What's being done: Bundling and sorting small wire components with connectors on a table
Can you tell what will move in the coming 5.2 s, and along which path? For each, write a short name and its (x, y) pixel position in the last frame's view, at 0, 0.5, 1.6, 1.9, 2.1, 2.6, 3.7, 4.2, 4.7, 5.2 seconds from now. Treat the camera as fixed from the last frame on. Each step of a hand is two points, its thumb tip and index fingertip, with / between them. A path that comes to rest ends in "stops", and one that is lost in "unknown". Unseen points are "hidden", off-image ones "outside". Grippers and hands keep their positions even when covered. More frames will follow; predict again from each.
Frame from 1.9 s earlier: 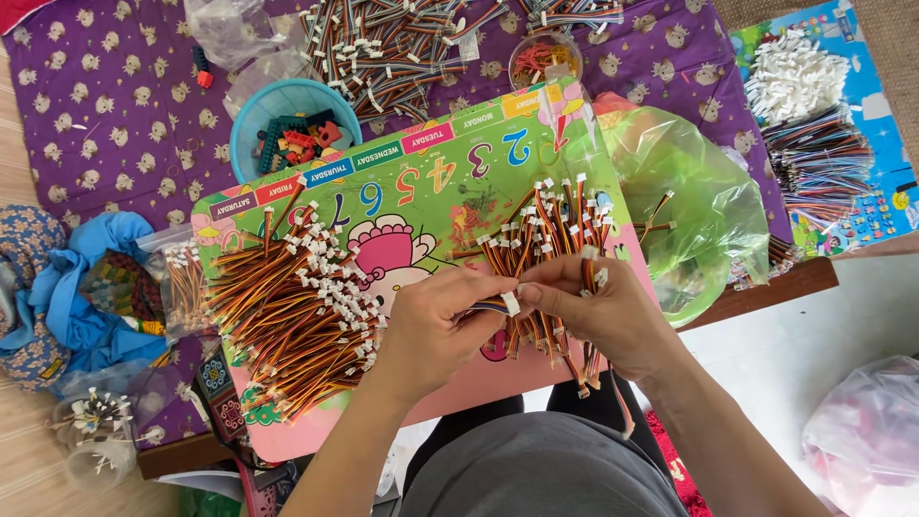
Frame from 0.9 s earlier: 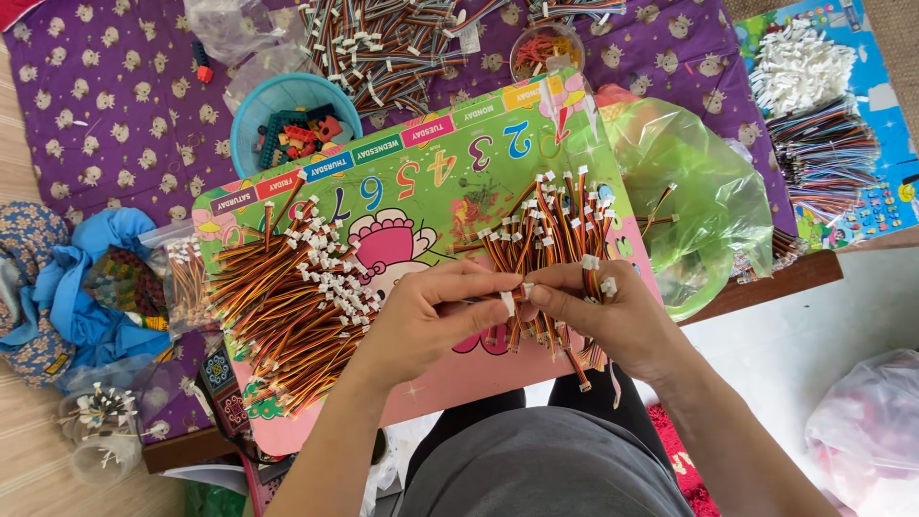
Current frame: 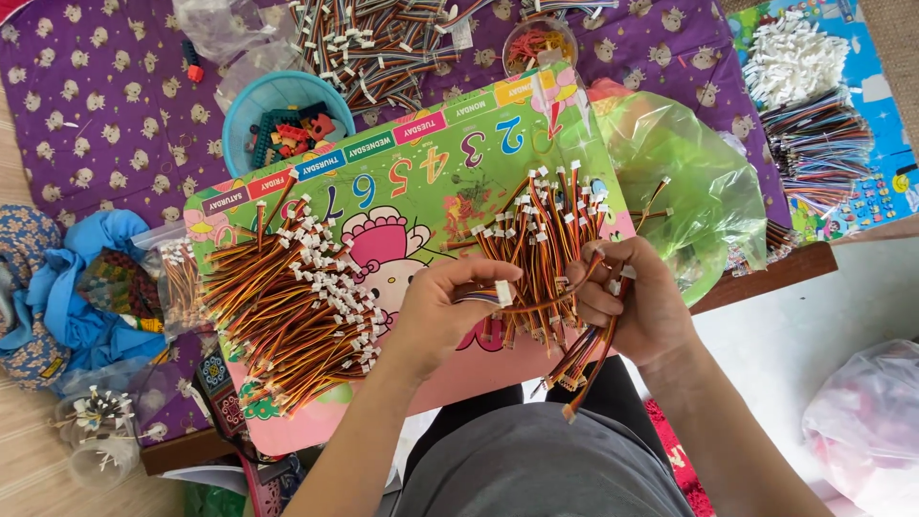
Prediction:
short multicolour ribbon cable with white connector: (484, 294) (504, 263) (510, 283) (504, 254) (516, 266) (424, 231) (483, 306) (482, 297) (450, 268) (440, 265)
bunch of orange-brown wires with white connectors: (599, 330) (565, 349) (546, 353) (591, 320) (602, 291) (581, 303) (571, 317) (576, 309) (581, 304) (650, 263)
left hand: (509, 305)/(518, 275) (510, 263)/(516, 256) (547, 290)/(564, 275) (515, 264)/(518, 255) (522, 276)/(529, 266) (430, 239)/(424, 230) (499, 295)/(505, 285) (496, 312)/(503, 276) (481, 274)/(478, 252) (444, 275)/(438, 267)
right hand: (603, 248)/(591, 255) (552, 276)/(547, 313) (503, 312)/(497, 327) (568, 254)/(549, 264) (572, 239)/(567, 224) (528, 283)/(528, 285) (512, 291)/(511, 296) (516, 292)/(512, 294) (532, 285)/(534, 296) (620, 209)/(626, 219)

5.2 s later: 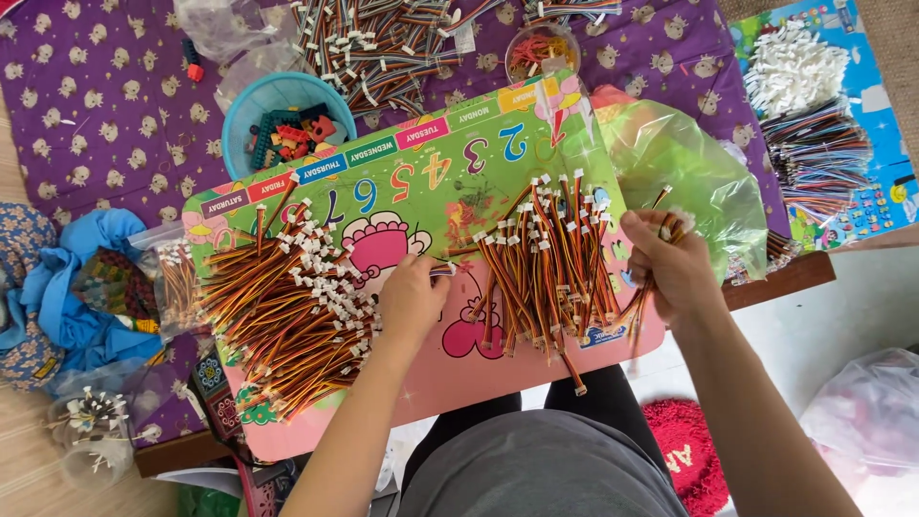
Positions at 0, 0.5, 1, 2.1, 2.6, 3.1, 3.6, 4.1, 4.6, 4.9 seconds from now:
short multicolour ribbon cable with white connector: (441, 270) (434, 260) (462, 266) (488, 295) (484, 297) (484, 298) (457, 285) (457, 277) (452, 275) (485, 277)
bunch of orange-brown wires with white connectors: (653, 273) (597, 201) (623, 257) (578, 297) (584, 297) (578, 303) (607, 333) (585, 352) (580, 257) (613, 274)
left hand: (445, 280)/(439, 272) (443, 270)/(447, 267) (488, 283)/(484, 252) (491, 298)/(507, 275) (515, 324)/(512, 265) (517, 311)/(514, 284) (464, 292)/(462, 281) (460, 289)/(457, 278) (474, 283)/(473, 260) (518, 291)/(519, 267)
right hand: (623, 218)/(630, 228) (560, 185)/(572, 179) (563, 257)/(557, 251) (513, 287)/(513, 281) (523, 282)/(514, 278) (512, 289)/(507, 291) (602, 261)/(598, 273) (564, 295)/(547, 322) (548, 248)/(555, 253) (549, 275)/(551, 260)

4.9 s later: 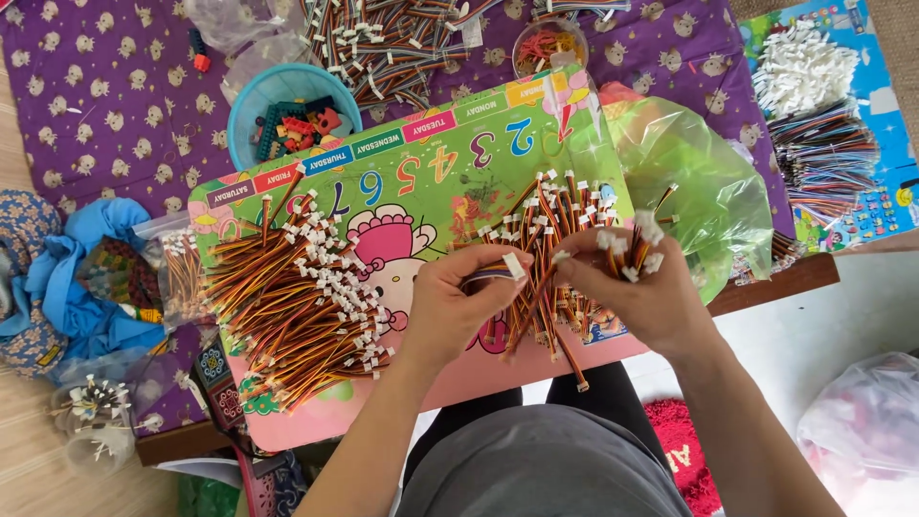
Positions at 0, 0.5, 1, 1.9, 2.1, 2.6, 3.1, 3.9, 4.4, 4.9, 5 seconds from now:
short multicolour ribbon cable with white connector: (491, 271) (507, 293) (506, 308) (502, 281) (438, 256) (472, 270) (452, 272) (502, 273) (536, 287) (532, 295) (522, 295)
bunch of orange-brown wires with white connectors: (620, 270) (614, 298) (602, 300) (596, 302) (643, 279) (676, 260) (623, 234) (659, 246) (625, 278) (620, 303) (623, 303)
left hand: (524, 285)/(525, 262) (521, 298)/(528, 272) (537, 324)/(534, 273) (521, 284)/(520, 258) (463, 269)/(452, 250) (467, 279)/(463, 268) (457, 276)/(463, 261) (528, 288)/(534, 262) (540, 271)/(554, 257) (552, 279)/(557, 270) (567, 322)/(560, 261)
right hand: (556, 270)/(558, 256) (556, 274)/(545, 278) (544, 283)/(534, 291) (535, 278)/(524, 279) (607, 239)/(599, 250) (636, 221)/(639, 233) (594, 222)/(612, 227) (588, 241)/(592, 229) (565, 263)/(556, 260) (561, 278)/(551, 267) (568, 278)/(558, 267)

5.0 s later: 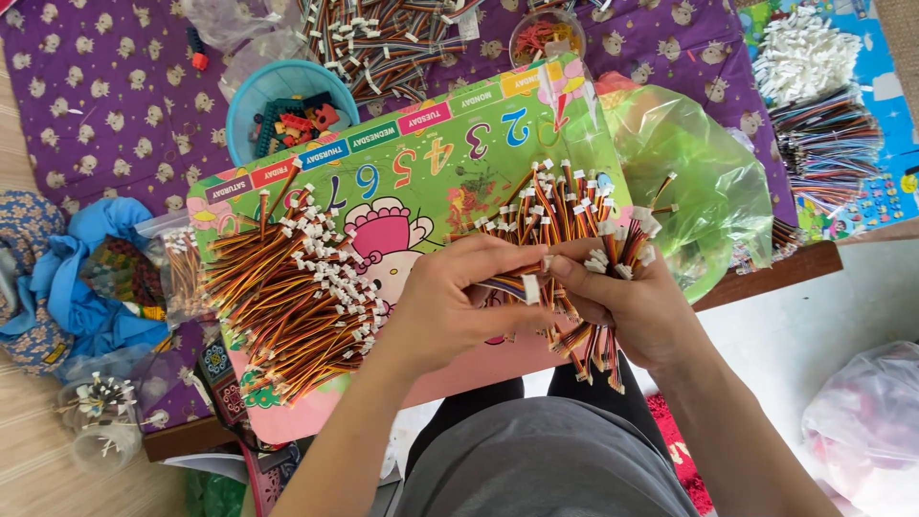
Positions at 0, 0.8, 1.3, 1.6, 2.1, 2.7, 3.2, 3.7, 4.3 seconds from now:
short multicolour ribbon cable with white connector: (508, 287) (446, 236) (463, 262) (455, 260) (447, 253) (435, 241) (483, 270) (495, 284) (502, 293)
bunch of orange-brown wires with white connectors: (612, 294) (625, 265) (666, 248) (593, 221) (613, 210) (634, 233) (594, 292) (617, 290) (601, 295)
left hand: (553, 314)/(546, 252) (482, 248)/(472, 217) (460, 268)/(456, 259) (457, 271)/(453, 260) (462, 261)/(467, 246) (467, 248)/(458, 235) (513, 286)/(515, 257) (506, 289)/(515, 261) (536, 311)/(534, 252)
right hand: (557, 270)/(547, 259) (557, 232)/(554, 245) (617, 210)/(626, 207) (574, 218)/(586, 209) (582, 206)/(592, 211) (589, 222)/(597, 207) (539, 275)/(522, 262) (557, 273)/(546, 267) (544, 265)/(534, 272)

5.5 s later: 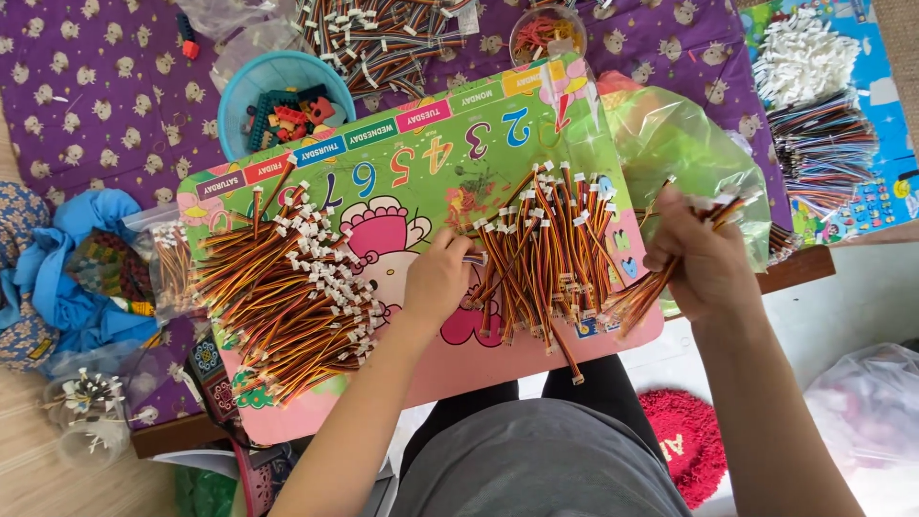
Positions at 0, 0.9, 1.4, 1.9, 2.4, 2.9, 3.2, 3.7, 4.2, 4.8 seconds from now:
short multicolour ribbon cable with white connector: (472, 258) (445, 252) (507, 278) (505, 291) (498, 284) (456, 252) (464, 246) (443, 247) (463, 247) (501, 248)
bunch of orange-brown wires with white connectors: (672, 261) (608, 238) (592, 261) (604, 288) (604, 284) (660, 257) (621, 233) (545, 224) (658, 241) (574, 256)
left hand: (463, 262)/(472, 252) (461, 262)/(464, 232) (512, 278)/(527, 257) (527, 293)/(532, 262) (525, 290)/(529, 264) (460, 258)/(462, 249) (461, 253)/(459, 244) (450, 258)/(447, 244) (461, 253)/(463, 242) (506, 253)/(519, 238)
right hand: (661, 193)/(678, 221) (561, 241)/(557, 237) (532, 272)/(532, 234) (536, 277)/(533, 267) (525, 274)/(529, 272) (647, 190)/(645, 209) (580, 218)/(588, 229) (526, 235)/(536, 218) (590, 246)/(584, 240) (519, 256)/(517, 251)

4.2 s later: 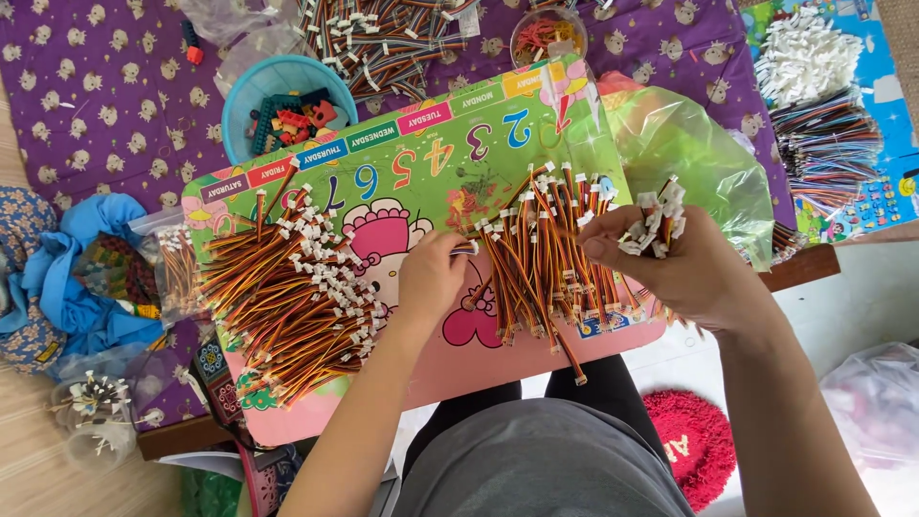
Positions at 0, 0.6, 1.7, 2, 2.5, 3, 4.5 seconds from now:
short multicolour ribbon cable with white connector: (464, 248) (501, 249) (532, 300) (526, 307) (526, 296) (443, 237) (463, 239)
bunch of orange-brown wires with white connectors: (658, 241) (573, 257) (651, 283) (642, 295) (631, 294) (683, 262) (649, 217)
left hand: (462, 254)/(464, 244) (506, 254)/(519, 239) (513, 289)/(556, 273) (511, 299)/(559, 273) (543, 302)/(552, 277) (468, 252)/(454, 231) (466, 253)/(461, 246)
right hand: (589, 247)/(583, 241) (518, 258)/(516, 253) (562, 295)/(562, 265) (567, 294)/(548, 279) (560, 306)/(546, 281) (669, 207)/(662, 212) (599, 211)/(601, 202)

